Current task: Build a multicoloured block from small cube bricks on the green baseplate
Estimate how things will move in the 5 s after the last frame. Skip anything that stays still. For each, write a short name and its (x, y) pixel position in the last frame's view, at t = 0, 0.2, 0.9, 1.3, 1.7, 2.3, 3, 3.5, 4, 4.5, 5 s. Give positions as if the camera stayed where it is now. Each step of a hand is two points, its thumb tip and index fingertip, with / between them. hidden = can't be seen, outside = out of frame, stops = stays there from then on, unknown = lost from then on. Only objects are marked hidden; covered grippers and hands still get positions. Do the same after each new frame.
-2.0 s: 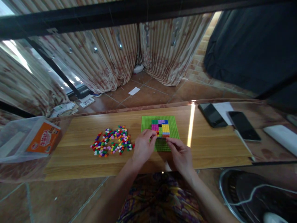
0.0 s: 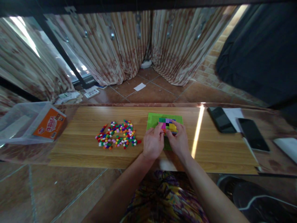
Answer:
left hand: (162, 133)/(164, 124) (162, 133)/(163, 124) (156, 135)/(158, 126) (123, 136)/(125, 132) (133, 133)/(134, 133) (134, 131)/(133, 132) (161, 136)/(159, 138) (157, 137)/(159, 132) (159, 139)/(162, 133) (160, 141)/(162, 133) (158, 143)/(160, 134)
right hand: (168, 129)/(171, 121) (167, 129)/(171, 121) (168, 130)/(172, 122) (177, 137)/(180, 130) (172, 141)/(174, 135) (174, 143)/(176, 136) (160, 138)/(158, 136) (163, 131)/(162, 130) (162, 131)/(161, 131) (165, 136)/(160, 133) (165, 137)/(159, 134)

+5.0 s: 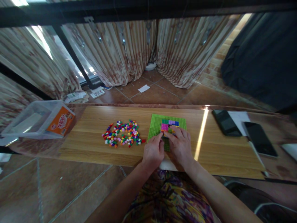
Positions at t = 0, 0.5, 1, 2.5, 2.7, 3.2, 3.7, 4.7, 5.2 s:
left hand: (162, 143)/(164, 134) (131, 140)/(133, 138) (133, 136)/(136, 135) (160, 133)/(164, 133) (160, 133)/(164, 132) (161, 133)/(165, 131) (161, 132)/(164, 131) (145, 136)/(148, 132) (147, 131)/(149, 133)
right hand: (170, 137)/(163, 134) (173, 144)/(167, 138) (169, 148)/(164, 144) (178, 150)/(173, 146) (179, 149)/(173, 146) (175, 141)/(169, 136) (167, 138)/(162, 131) (170, 138)/(166, 133) (176, 142)/(171, 137)

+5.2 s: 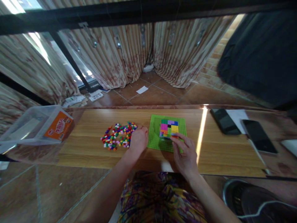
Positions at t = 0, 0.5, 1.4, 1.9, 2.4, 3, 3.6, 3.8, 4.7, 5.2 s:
left hand: (146, 133)/(148, 134) (160, 134)/(163, 133) (159, 133)/(163, 134) (157, 135)/(161, 136) (122, 139)/(126, 138) (125, 141)/(130, 138) (130, 131)/(133, 132) (132, 133)/(133, 133) (131, 132)/(132, 133) (150, 135)/(151, 140)
right hand: (175, 143)/(170, 138) (182, 143)/(177, 140) (166, 136)/(162, 133) (172, 138)/(166, 131) (179, 142)/(178, 133) (174, 141)/(168, 130) (173, 141)/(168, 131) (174, 140)/(167, 131) (175, 141)/(168, 131) (180, 139)/(174, 132)

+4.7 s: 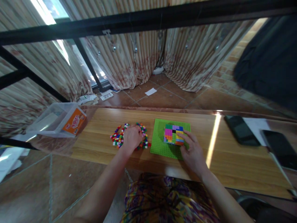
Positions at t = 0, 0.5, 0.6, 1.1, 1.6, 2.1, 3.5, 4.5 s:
left hand: (140, 132)/(140, 134) (159, 138)/(159, 142) (160, 137)/(160, 143) (163, 137)/(162, 144) (163, 137)/(164, 145) (163, 142)/(167, 138) (142, 136)/(142, 135) (163, 146)/(165, 146)
right hand: (184, 145)/(177, 135) (190, 144)/(185, 136) (191, 145)/(185, 137) (183, 144)/(179, 139) (168, 139)/(165, 139) (168, 137)/(165, 138) (192, 147)/(190, 146) (187, 156)/(184, 154)

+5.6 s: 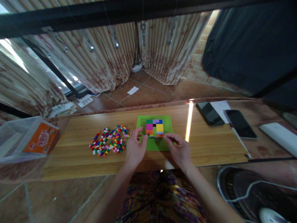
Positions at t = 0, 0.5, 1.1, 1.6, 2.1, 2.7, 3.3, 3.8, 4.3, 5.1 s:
left hand: (146, 136)/(144, 129) (152, 128)/(150, 119) (153, 133)/(150, 123) (149, 133)/(148, 124) (149, 133)/(149, 124) (150, 133)/(149, 124) (150, 133)/(149, 124) (153, 137)/(149, 126) (160, 142)/(162, 140) (160, 141)/(162, 139)

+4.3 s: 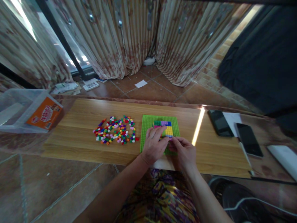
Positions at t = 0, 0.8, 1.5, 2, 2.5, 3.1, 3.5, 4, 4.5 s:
left hand: (168, 141)/(170, 140) (171, 140)/(173, 139) (167, 152)/(169, 141) (172, 154)/(172, 140) (173, 155)/(172, 140) (131, 148)/(133, 143) (133, 141)/(134, 142) (155, 143)/(157, 144) (171, 139)/(170, 139)

